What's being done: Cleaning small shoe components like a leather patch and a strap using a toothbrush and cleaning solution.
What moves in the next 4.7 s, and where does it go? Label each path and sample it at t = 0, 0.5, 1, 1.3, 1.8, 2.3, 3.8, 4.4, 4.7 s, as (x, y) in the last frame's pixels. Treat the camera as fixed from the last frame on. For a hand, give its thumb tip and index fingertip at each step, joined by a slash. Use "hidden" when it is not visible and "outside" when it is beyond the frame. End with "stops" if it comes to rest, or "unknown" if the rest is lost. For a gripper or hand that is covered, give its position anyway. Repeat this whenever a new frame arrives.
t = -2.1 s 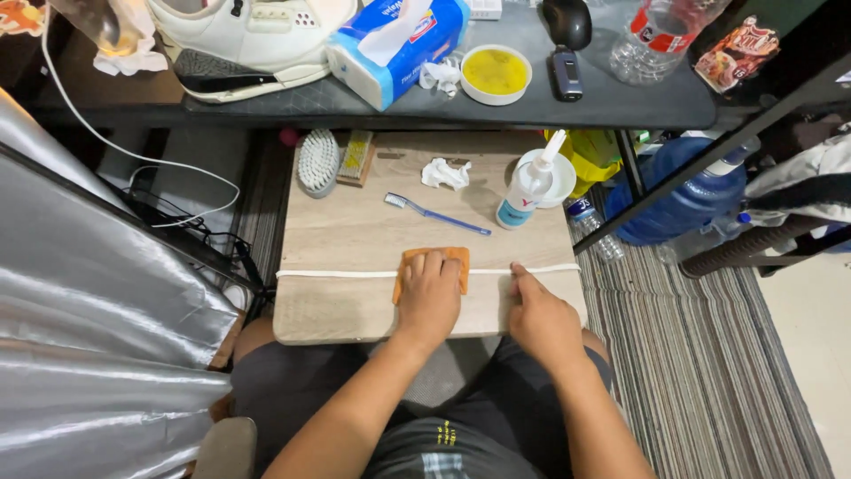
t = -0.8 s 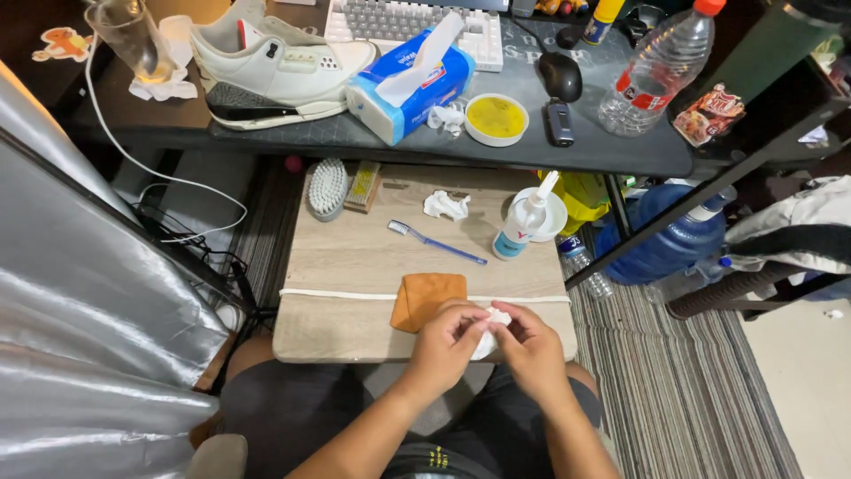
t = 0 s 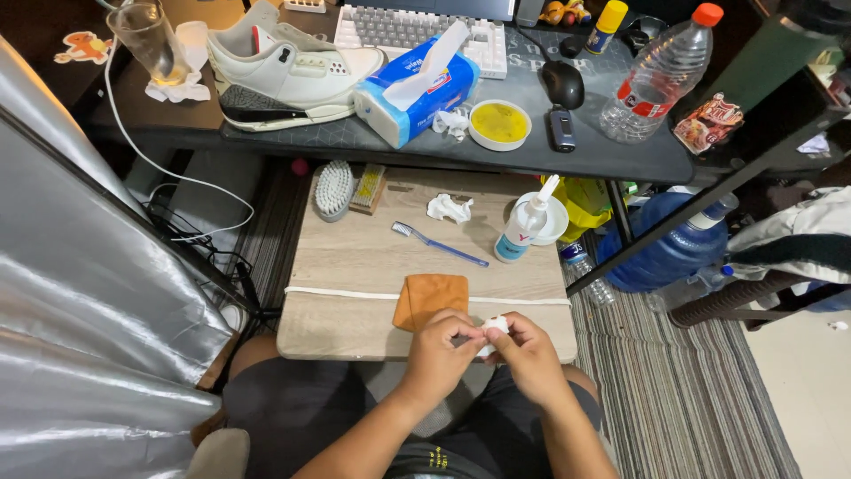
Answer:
white wet wipe: (492, 334) (494, 328) (493, 321) (480, 339) (512, 311) (486, 334) (490, 331) (495, 325) (493, 334)
left hand: (487, 337)/(479, 339) (475, 332)/(482, 329) (504, 364)/(511, 328) (500, 350)/(508, 308) (499, 351)/(513, 319) (485, 328)/(487, 312) (470, 321)/(473, 317) (470, 341)/(473, 329) (461, 319)/(469, 315)
right hand: (489, 330)/(486, 335) (495, 328)/(494, 317) (511, 328)/(507, 314) (484, 351)/(471, 338) (523, 325)/(523, 310) (496, 335)/(494, 335) (504, 345)/(508, 319) (543, 308)/(548, 306) (545, 316)/(531, 321)

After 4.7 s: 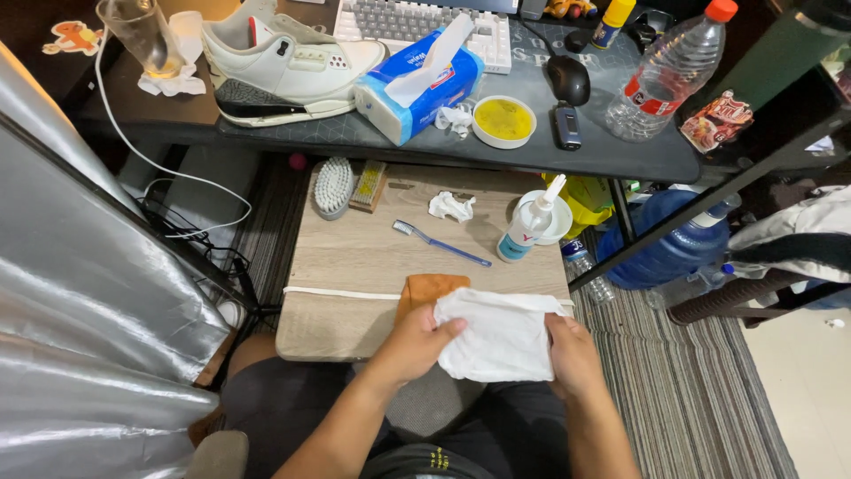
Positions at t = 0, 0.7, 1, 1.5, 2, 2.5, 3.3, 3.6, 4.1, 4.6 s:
white wet wipe: (496, 335) (489, 321) (489, 321) (488, 341) (480, 333) (486, 326) (483, 335) (480, 336) (491, 331) (492, 368)
left hand: (464, 321)/(472, 316) (456, 310)/(464, 292) (450, 313)/(458, 308) (426, 330)/(433, 329) (428, 310)/(435, 306) (442, 332)/(438, 302) (428, 347)/(464, 330) (455, 340)/(460, 328) (446, 342)/(447, 330) (452, 353)/(446, 315)
right hand: (549, 317)/(535, 322) (547, 310)/(521, 302) (533, 321)/(518, 325) (561, 334)/(548, 344) (539, 320)/(534, 326) (535, 313)/(538, 308) (548, 312)/(537, 309) (550, 310)/(537, 300) (543, 313)/(547, 298) (516, 347)/(513, 333)

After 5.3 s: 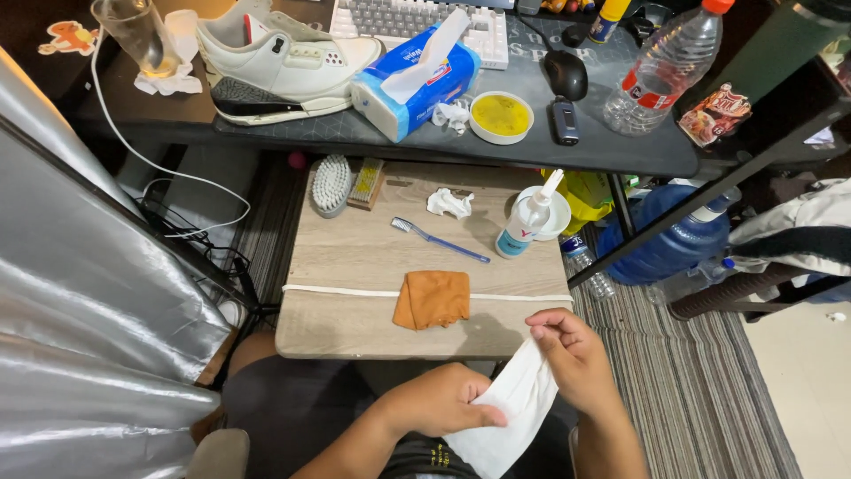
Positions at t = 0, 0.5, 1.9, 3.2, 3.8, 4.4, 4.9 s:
white wet wipe: (512, 406) (512, 396) (485, 370) (485, 368) (477, 347) (478, 354) (476, 361)
left hand: (505, 420)/(465, 408) (508, 410)/(488, 403) (469, 348)/(458, 369) (467, 344)/(472, 365) (469, 339)/(473, 346) (475, 339)/(463, 308) (467, 335)/(468, 331)
right hand: (535, 329)/(529, 325) (496, 342)/(489, 337) (512, 342)/(523, 344) (508, 347)/(525, 355) (501, 327)/(489, 330) (503, 322)/(493, 345) (500, 323)/(491, 339)

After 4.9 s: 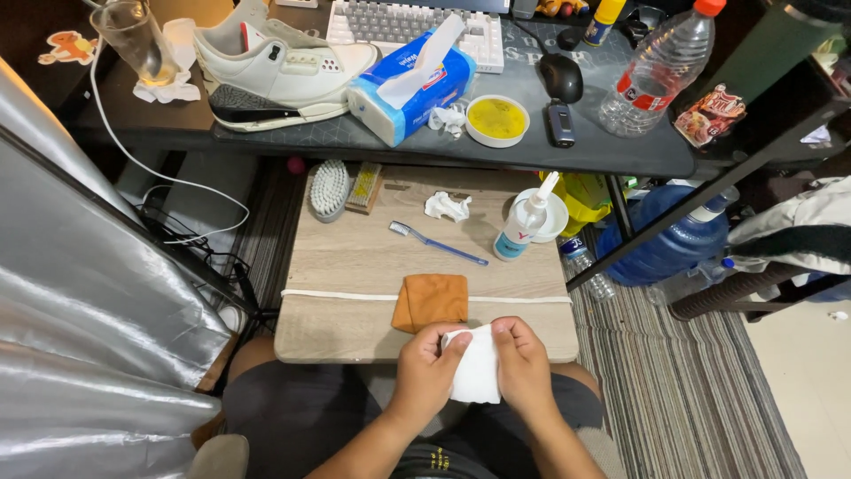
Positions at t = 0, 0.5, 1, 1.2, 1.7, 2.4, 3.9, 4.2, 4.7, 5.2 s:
white wet wipe: (475, 363) (473, 364) (471, 365) (471, 365) (471, 362) (474, 348) (480, 354) (481, 349) (495, 361) (491, 370)
left hand: (465, 336)/(467, 333) (464, 333)/(466, 332) (478, 342)/(471, 329) (476, 340)/(477, 342) (473, 338)/(471, 335) (471, 336)/(474, 338) (475, 352)/(469, 344) (466, 343)/(470, 337) (483, 378)/(483, 377) (483, 377)/(489, 350)
right hand: (498, 325)/(490, 341) (487, 326)/(479, 350) (489, 327)/(490, 355) (489, 327)/(492, 355) (478, 335)/(476, 344) (486, 347)/(476, 335) (483, 356)/(495, 352) (496, 346)/(500, 342) (494, 342)/(489, 341) (483, 346)/(482, 356)

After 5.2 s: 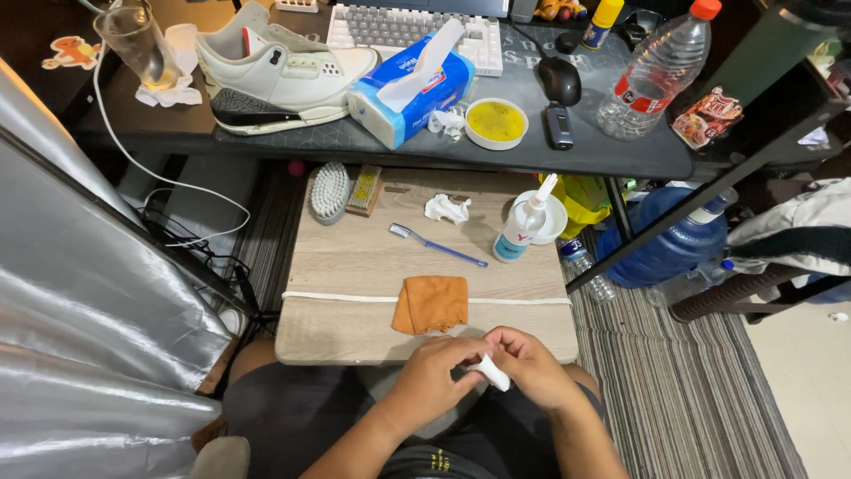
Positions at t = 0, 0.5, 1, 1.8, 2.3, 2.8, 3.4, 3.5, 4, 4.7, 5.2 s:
white wet wipe: (492, 371) (479, 356) (468, 348) (473, 360) (473, 348) (471, 358) (473, 354) (475, 345) (483, 342) (484, 335) (477, 338)
left hand: (484, 378)/(490, 351) (467, 362)/(464, 355) (467, 344)/(463, 350) (471, 341)/(469, 358) (466, 337)/(464, 347) (472, 336)/(461, 356) (466, 331)/(452, 359) (477, 343)/(465, 352) (471, 348)/(476, 349) (477, 350)/(479, 342) (475, 351)/(482, 341)
right hand: (484, 347)/(482, 357) (487, 341)/(468, 348) (476, 352)/(470, 355) (481, 346)/(483, 369) (471, 353)/(480, 378) (478, 345)/(471, 377) (470, 349)/(470, 364) (477, 343)/(473, 356) (485, 340)/(484, 351) (490, 334)/(500, 333) (487, 343)/(476, 335)

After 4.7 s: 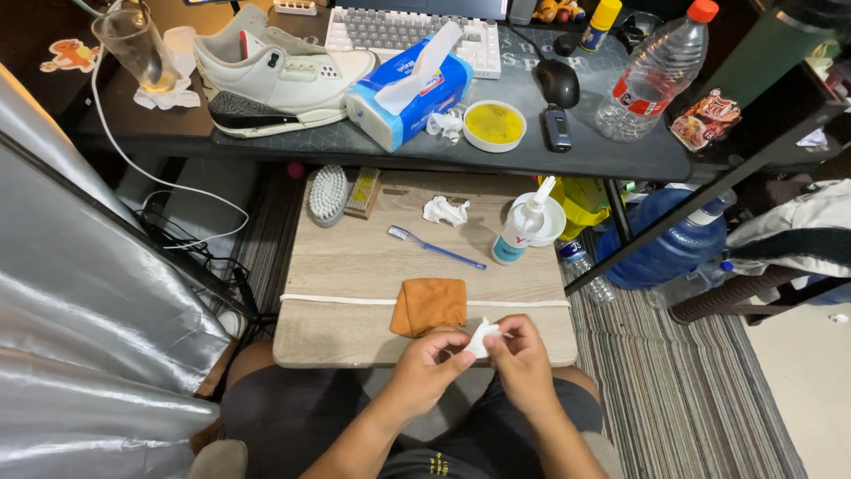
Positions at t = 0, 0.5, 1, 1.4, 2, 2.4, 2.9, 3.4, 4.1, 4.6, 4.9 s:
white wet wipe: (481, 338) (475, 341) (424, 249) (429, 185) (403, 193) (410, 193) stops
blue toothbrush: (436, 249) (436, 249) (436, 249) (436, 249) (436, 249) (436, 249) (438, 247) (466, 293) (453, 287) (443, 265) (453, 262)
left hand: (475, 353)/(477, 345) (473, 354)/(480, 344) (413, 259)/(406, 248) (416, 195)/(416, 194) (390, 205)/(388, 198) (421, 225)/(440, 229) (410, 242)/(433, 246) (454, 295)/(460, 294) (474, 322)/(478, 309) (453, 291)/(440, 304) (462, 287)/(452, 314)
right hand: (488, 337)/(499, 336) (485, 345)/(474, 338) (537, 311)/(530, 306) (519, 315)/(516, 312) (516, 315)/(513, 314) (515, 316)/(512, 313) (516, 316)/(513, 313) (487, 339)/(486, 310) (472, 323)/(464, 328) (532, 244)/(577, 220) (510, 228)/(555, 198)

